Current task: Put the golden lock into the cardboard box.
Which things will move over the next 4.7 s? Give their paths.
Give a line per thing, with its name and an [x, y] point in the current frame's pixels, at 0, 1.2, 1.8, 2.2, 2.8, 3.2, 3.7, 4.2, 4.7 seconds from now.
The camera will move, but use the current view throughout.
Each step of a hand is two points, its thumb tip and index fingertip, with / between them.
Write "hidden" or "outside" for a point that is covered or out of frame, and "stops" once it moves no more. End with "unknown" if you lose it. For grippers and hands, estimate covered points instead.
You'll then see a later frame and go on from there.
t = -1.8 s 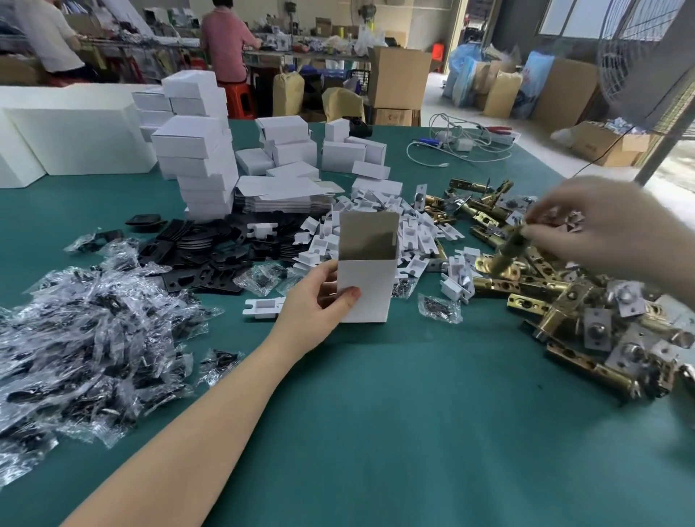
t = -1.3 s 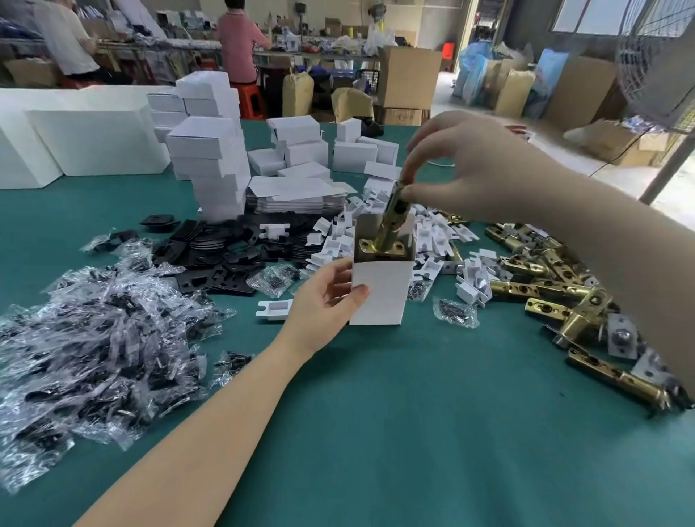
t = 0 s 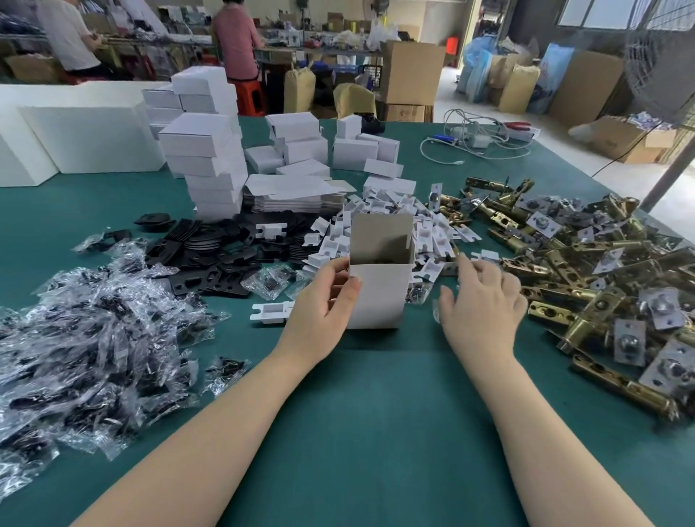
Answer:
small white plastic insert: hidden [429, 301] [419, 234] [405, 239] hidden hidden hidden hidden hidden
left hand: [354, 280]/[354, 263] [355, 278]/[352, 263] [357, 280]/[360, 263] [358, 280]/[360, 262] [358, 281]/[360, 262] [357, 281]/[356, 263] [270, 235]/[272, 212] [250, 254]/[244, 251] [256, 213]/[258, 210]
right hand: [449, 289]/[462, 262] [410, 299]/[422, 301] [398, 213]/[405, 223] [399, 232]/[406, 226] [401, 233]/[409, 242] [375, 256]/[397, 248] [364, 310]/[382, 277] [365, 305]/[385, 274] [366, 305]/[385, 270]

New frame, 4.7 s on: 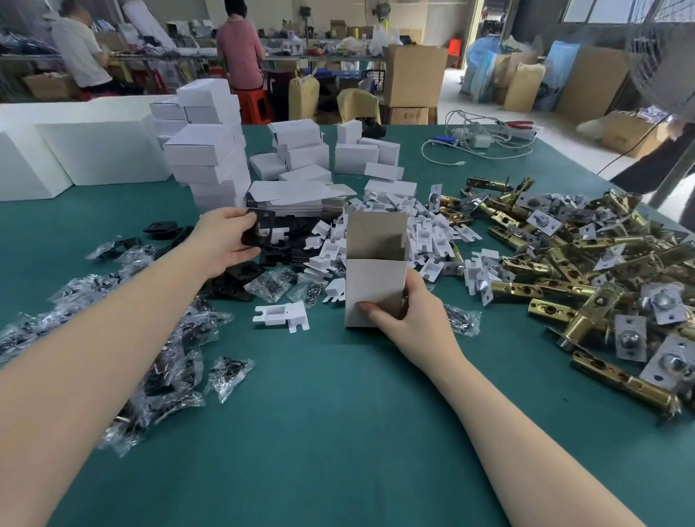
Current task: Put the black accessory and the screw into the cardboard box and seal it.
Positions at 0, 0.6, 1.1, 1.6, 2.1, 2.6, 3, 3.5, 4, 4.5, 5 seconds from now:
black strike plate: [258, 230] [266, 237] [268, 247] [362, 177] [379, 242] hidden hidden hidden hidden hidden hidden
left hand: [257, 218]/[258, 215] [279, 242]/[276, 229] [281, 245]/[282, 237] [357, 169]/[371, 144] [385, 239]/[395, 225] [382, 246]/[403, 233] [356, 235]/[360, 214] [349, 256]/[366, 251] [352, 258]/[376, 252] [326, 244]/[325, 223] [190, 303]/[213, 297]
right hand: [364, 305]/[383, 270] [363, 305]/[382, 270] [364, 304]/[383, 269] [363, 304]/[383, 274] [362, 303]/[382, 270] [361, 301]/[382, 275] [363, 300]/[390, 252] [404, 255]/[389, 256] [403, 257]/[382, 242] [383, 280]/[400, 247] [375, 306]/[405, 239]

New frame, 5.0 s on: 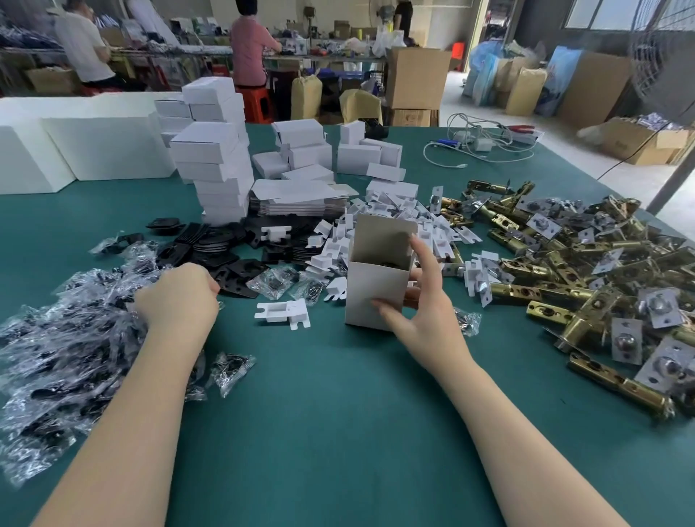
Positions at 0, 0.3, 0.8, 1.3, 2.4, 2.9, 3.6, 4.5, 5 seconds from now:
white cardboard box: [379, 278] [377, 278] [375, 279] [374, 277] [380, 275] [376, 280] [371, 286] stops
left hand: [192, 299]/[214, 293] [191, 290]/[207, 273] [179, 292]/[190, 276] [285, 239]/[284, 213] [364, 257]/[373, 251] [355, 258]/[359, 243] [361, 265]/[366, 257] [362, 257]/[365, 246] [357, 259]/[360, 249]
right hand: [376, 305]/[407, 239] [374, 299]/[405, 235] [371, 300]/[400, 235] [373, 301]/[398, 236] [372, 298]/[406, 231] [393, 273]/[388, 260] [390, 269]/[395, 264] [392, 260]/[395, 254] [394, 265]/[399, 258]

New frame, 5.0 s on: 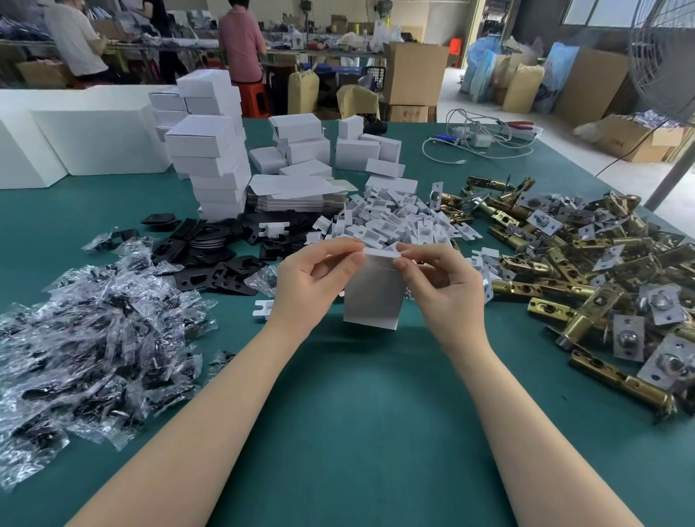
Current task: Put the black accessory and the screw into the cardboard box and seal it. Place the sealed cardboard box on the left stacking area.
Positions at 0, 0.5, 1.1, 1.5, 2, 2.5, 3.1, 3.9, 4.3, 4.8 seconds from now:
white cardboard box: [375, 288] [377, 285] [368, 257] [195, 59] [199, 117] stops
white cardboard box: [298, 186] [298, 186] [298, 186] [298, 186] [298, 186] [298, 186] [304, 183] [323, 139] [380, 245] [377, 247]
left hand: [360, 256]/[362, 246] [363, 273]/[368, 253] [347, 253]/[344, 250] [156, 45]/[167, 66] [160, 108]/[164, 110] [245, 50]/[253, 28] [268, 212]/[291, 203] [304, 159]/[300, 137] [360, 283]/[347, 240] [359, 277]/[353, 245]
right hand: [396, 262]/[402, 254] [381, 288]/[394, 245] [378, 287]/[405, 240] [369, 296]/[373, 271] [370, 300]/[366, 293] [369, 299]/[364, 298] [369, 300]/[364, 300] [371, 293]/[366, 296] [409, 269]/[420, 245] [372, 296]/[397, 243]

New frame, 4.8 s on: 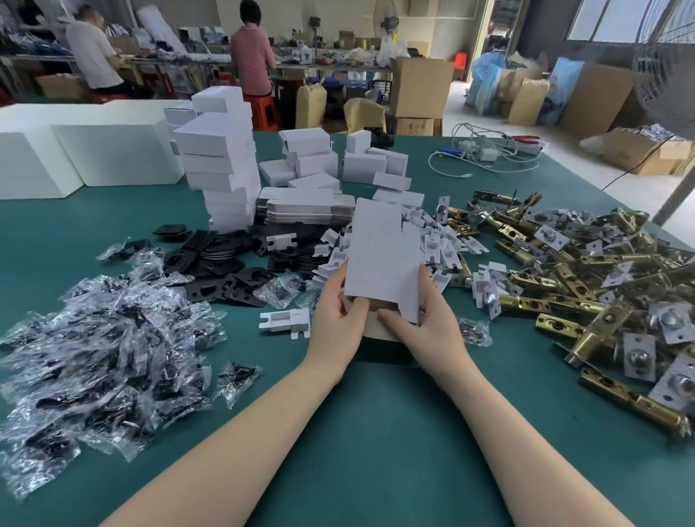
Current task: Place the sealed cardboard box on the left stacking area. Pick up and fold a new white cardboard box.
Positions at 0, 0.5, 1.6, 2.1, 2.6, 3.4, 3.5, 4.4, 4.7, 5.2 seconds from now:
white cardboard box: [384, 261] [387, 268] [389, 298] [368, 291] [365, 276] [389, 286] [390, 288] [387, 277] [385, 282] [387, 285]
left hand: [366, 291]/[361, 258] [374, 307]/[375, 251] [369, 284]/[365, 298] [336, 274]/[337, 297] [380, 313]/[348, 256] [365, 298]/[373, 273] [367, 304]/[375, 278] [371, 305]/[377, 278] [376, 292]/[377, 290] [370, 290]/[374, 291]
right hand: [379, 310]/[404, 257] [412, 305]/[413, 267] [411, 282]/[420, 313] [389, 297]/[393, 317] [391, 306]/[412, 277] [405, 294]/[411, 273] [401, 300]/[410, 280] [400, 303]/[403, 298] [400, 295]/[404, 289] [402, 297]/[414, 290]

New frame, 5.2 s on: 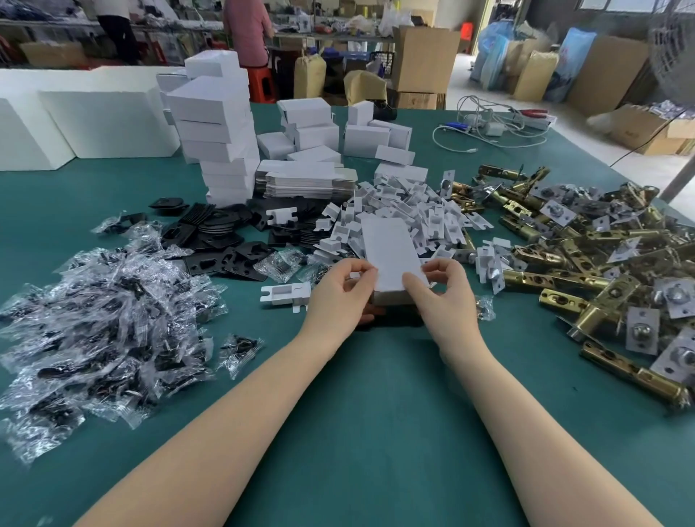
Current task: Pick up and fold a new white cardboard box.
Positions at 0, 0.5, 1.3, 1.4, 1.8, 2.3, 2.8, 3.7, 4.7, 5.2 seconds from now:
white cardboard box: [392, 259] [379, 230] [373, 281] [374, 281] [374, 281] [373, 279] [364, 275] [357, 266] [389, 258] [407, 269]
left hand: [375, 264]/[378, 265] [402, 283]/[369, 260] [381, 314]/[377, 245] [381, 315]/[378, 245] [379, 313]/[377, 244] [392, 305]/[379, 241] [379, 303]/[363, 234] [385, 290]/[345, 223] [378, 293]/[373, 255] [388, 298]/[388, 264]
right hand: [407, 271]/[419, 265] [412, 261]/[431, 253] [416, 257]/[414, 243] [412, 257]/[414, 244] [412, 259]/[415, 240] [412, 259]/[412, 240] [396, 271]/[394, 238] [396, 302]/[380, 246] [424, 251]/[421, 259] [567, 325]/[605, 331]

